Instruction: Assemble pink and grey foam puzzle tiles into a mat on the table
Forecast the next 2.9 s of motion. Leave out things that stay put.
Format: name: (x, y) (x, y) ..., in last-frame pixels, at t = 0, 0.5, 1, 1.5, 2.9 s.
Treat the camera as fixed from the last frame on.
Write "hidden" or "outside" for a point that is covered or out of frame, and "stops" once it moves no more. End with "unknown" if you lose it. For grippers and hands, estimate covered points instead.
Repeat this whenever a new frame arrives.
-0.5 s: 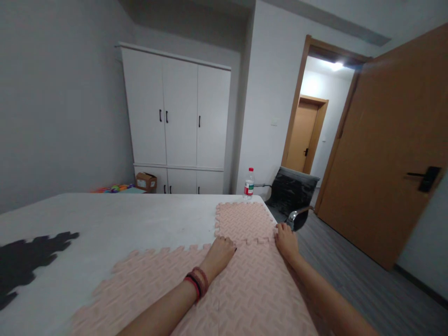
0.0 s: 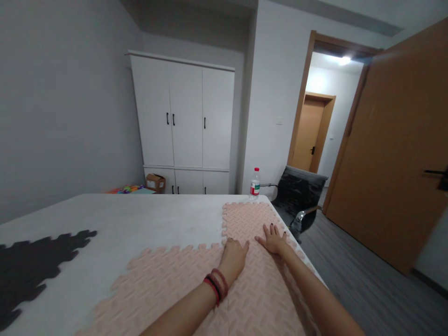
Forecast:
dark grey foam puzzle tile: (31, 265) (31, 265) outside outside (188, 224)

